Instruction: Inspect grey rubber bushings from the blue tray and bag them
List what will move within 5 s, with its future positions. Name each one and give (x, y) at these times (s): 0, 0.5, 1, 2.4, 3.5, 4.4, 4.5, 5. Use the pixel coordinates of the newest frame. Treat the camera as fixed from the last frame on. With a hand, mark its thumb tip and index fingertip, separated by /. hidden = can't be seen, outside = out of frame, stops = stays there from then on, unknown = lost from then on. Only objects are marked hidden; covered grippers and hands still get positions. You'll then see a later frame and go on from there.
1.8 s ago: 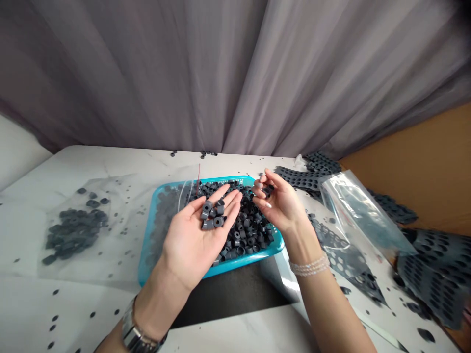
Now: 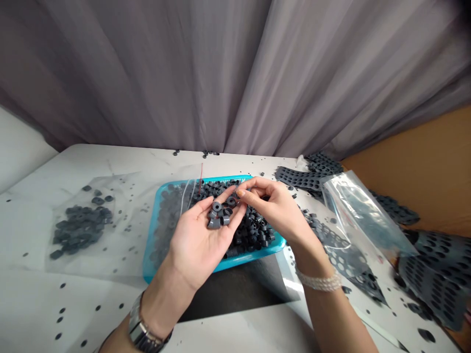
clear zip bag of bushings: (118, 226) (118, 226) (118, 226) (118, 226) (118, 226) (118, 226) (118, 226) (96, 231)
handful of grey rubber bushings: (222, 212) (222, 211) (222, 211) (230, 215) (217, 207) (226, 200) (237, 198) (222, 204)
left hand: (214, 196)/(232, 185) (213, 196)/(228, 184) (214, 195)/(231, 182) (233, 203)/(232, 193) (200, 191)/(220, 182) (193, 184)/(214, 157) (209, 185)/(215, 163) (177, 216)/(182, 213)
right hand: (240, 189)/(237, 194) (245, 204)/(240, 194) (244, 205)/(246, 202) (242, 202)/(234, 197) (228, 187)/(221, 185) (236, 189)/(230, 184) (244, 187)/(241, 183) (226, 187)/(226, 185)

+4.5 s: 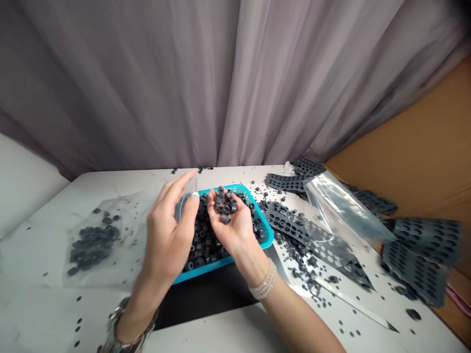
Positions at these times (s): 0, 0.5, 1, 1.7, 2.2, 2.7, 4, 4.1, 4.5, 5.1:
clear zip bag of bushings: (125, 238) (111, 243) (107, 242) (97, 241) outside (85, 202) (121, 232) (123, 235) (129, 240) (129, 240)
handful of grey rubber bushings: (224, 204) (211, 210) (179, 206) hidden hidden hidden hidden hidden hidden hidden
handful of grey rubber bushings: hidden hidden hidden hidden hidden hidden hidden (220, 206) (230, 191) (218, 206)
left hand: (194, 193)/(199, 177) (175, 222)/(179, 220) (149, 211)/(159, 206) (113, 210)/(129, 204) unknown
right hand: (230, 194)/(226, 191) (214, 195)/(213, 194) (176, 184)/(170, 190) (167, 197)/(171, 193) (38, 172)/(32, 164) (75, 164)/(76, 166) (220, 217)/(205, 211) (223, 212)/(208, 207) (226, 192)/(223, 185) (223, 196)/(221, 193)

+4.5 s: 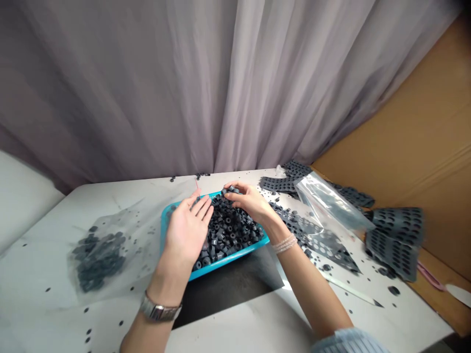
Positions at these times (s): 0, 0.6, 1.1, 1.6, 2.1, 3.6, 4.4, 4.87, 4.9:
handful of grey rubber bushings: (231, 193) (221, 206) (228, 204) (232, 203) (232, 206) (241, 206) (240, 205) (236, 212) (236, 212)
left hand: (196, 199)/(203, 189) (211, 191)/(214, 185) (205, 192)/(215, 182) (204, 194)/(215, 182) (203, 195)/(212, 182) (218, 203)/(227, 190) (231, 190)/(233, 182) (228, 197)/(233, 191) (229, 198)/(233, 192)
right hand: (228, 194)/(225, 188) (226, 197)/(224, 195) (242, 195)/(236, 187) (246, 192)/(240, 184) (248, 194)/(242, 182) (257, 185)/(246, 172) (252, 180)/(245, 176) (231, 184)/(222, 186) (229, 184)/(221, 188)

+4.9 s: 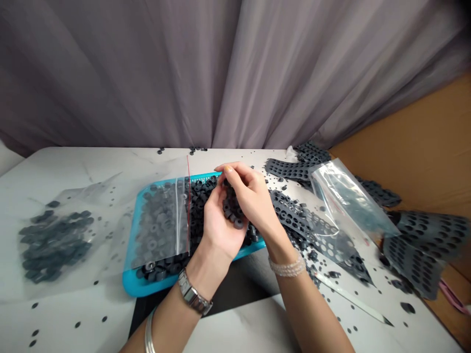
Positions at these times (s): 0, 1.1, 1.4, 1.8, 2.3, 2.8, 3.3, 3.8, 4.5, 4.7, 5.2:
handful of grey rubber bushings: (233, 206) (240, 205) (225, 201) (224, 202) (225, 197) (224, 197) (224, 198) (224, 199) (227, 195) (228, 196) (225, 193)
single grey rubber bushing: hidden hidden hidden hidden (230, 182) (239, 175) (247, 177) (245, 177) hidden hidden hidden
left hand: (225, 184)/(231, 176) (232, 190)/(239, 182) (218, 185)/(224, 176) (216, 185)/(222, 177) (213, 185)/(223, 171) (212, 182)/(225, 166) (212, 183)/(225, 165) (212, 186)/(223, 168) (218, 181)/(230, 168) (217, 181)/(229, 166) (209, 173)/(222, 154)
right hand: (227, 166)/(214, 171) (243, 171)/(233, 173) (235, 190)/(227, 193) (233, 192)/(224, 194) (234, 175)/(231, 178) (243, 172)/(240, 171) (249, 174)/(244, 167) (247, 175)/(241, 171) (288, 189)/(278, 192) (296, 204)/(283, 204) (244, 182)/(238, 147)

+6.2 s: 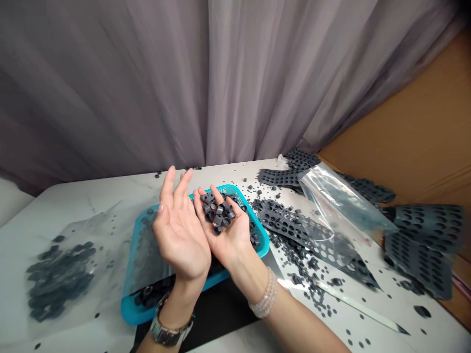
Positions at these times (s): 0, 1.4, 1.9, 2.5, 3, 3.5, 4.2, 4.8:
clear zip bag of bushings: (103, 261) hidden hidden (64, 259) (76, 277) (103, 274) stops
handful of grey rubber bushings: (218, 212) (3, 256) hidden hidden hidden hidden hidden hidden
handful of grey rubber bushings: hidden hidden hidden (205, 222) (220, 212) (224, 204) (206, 223) (200, 220)
right hand: (227, 197)/(213, 186) outside (208, 240)/(202, 208) (208, 219)/(192, 219) (215, 193)/(211, 194) (223, 184)/(215, 190) (228, 198)/(213, 195) (228, 200)/(226, 185)

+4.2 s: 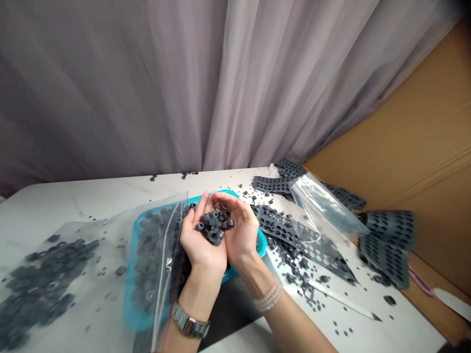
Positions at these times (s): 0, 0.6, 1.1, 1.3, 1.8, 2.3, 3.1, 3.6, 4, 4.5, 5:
handful of grey rubber bushings: (214, 225) (207, 222) (206, 224) (206, 224) (208, 225) (212, 225) (220, 229) (230, 233) (219, 226) stops
left hand: (195, 208)/(207, 194) (185, 205)/(197, 187) (184, 206)/(196, 189) (184, 206)/(195, 190) (188, 207)/(199, 190) (196, 210)/(205, 193) (213, 209)/(220, 197) (224, 212)/(230, 199) (214, 209)/(219, 196) (215, 207)/(225, 194) (211, 205)/(224, 190)
right hand: (236, 201)/(222, 198) (234, 203)/(231, 189) (241, 206)/(231, 189) (243, 203)/(235, 187) (247, 200)/(235, 183) (252, 197)/(239, 182) (225, 220)/(222, 178) (238, 219)/(231, 169) (277, 202)/(270, 177) (271, 195)/(261, 182) (243, 205)/(233, 197)

